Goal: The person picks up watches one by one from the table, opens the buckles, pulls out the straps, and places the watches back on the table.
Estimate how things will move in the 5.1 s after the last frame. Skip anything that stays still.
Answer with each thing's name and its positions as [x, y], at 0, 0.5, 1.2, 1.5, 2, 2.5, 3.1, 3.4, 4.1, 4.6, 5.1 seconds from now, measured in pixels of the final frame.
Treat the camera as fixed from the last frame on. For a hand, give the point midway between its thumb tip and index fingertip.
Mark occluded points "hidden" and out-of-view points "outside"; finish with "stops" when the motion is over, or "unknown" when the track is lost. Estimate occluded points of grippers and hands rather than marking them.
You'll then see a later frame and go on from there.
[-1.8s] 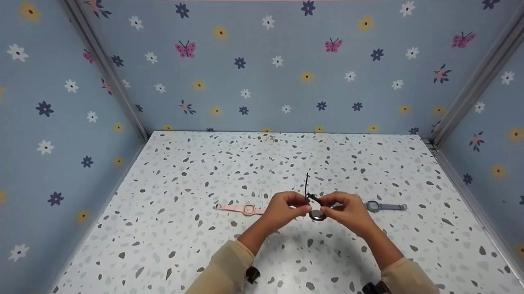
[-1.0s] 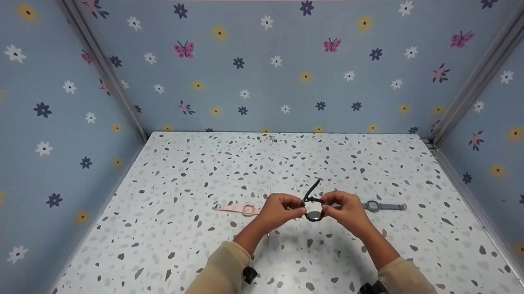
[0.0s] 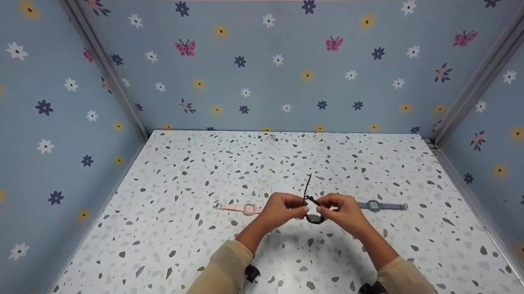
left hand: [302, 204] [298, 205] [301, 204] [300, 204] [301, 204] [298, 204] [297, 206] [299, 207] [299, 193] [292, 193] [292, 196]

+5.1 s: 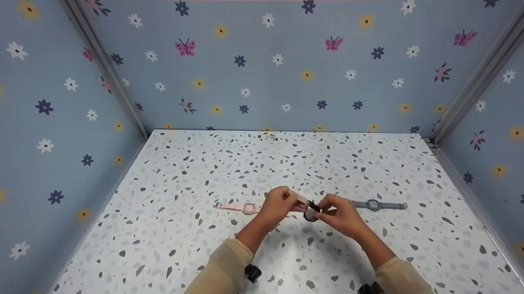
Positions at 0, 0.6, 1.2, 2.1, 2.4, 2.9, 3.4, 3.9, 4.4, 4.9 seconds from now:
left hand: [292, 195] [295, 198] [295, 198] [290, 193] [291, 193] [297, 193] [304, 202] [299, 200] [295, 197] [292, 193]
right hand: [310, 208] [306, 201] [305, 202] [305, 200] [304, 200] [306, 199] [307, 197] [310, 196] [315, 193] [319, 193]

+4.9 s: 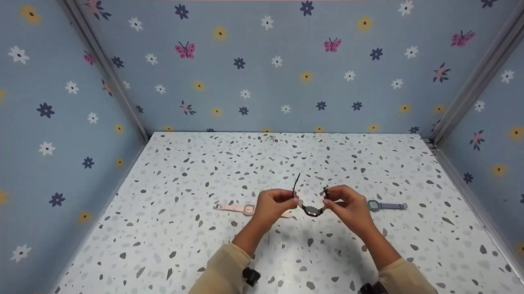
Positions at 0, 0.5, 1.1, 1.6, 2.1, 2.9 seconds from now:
black wristwatch: [312, 212] [312, 209] [311, 199] [311, 197] [307, 196] [286, 189]
left hand: [291, 194] [290, 192] [283, 189] [278, 184] [284, 179] [262, 173]
right hand: [318, 194] [323, 192] [329, 186] [335, 187] [326, 199] [337, 191]

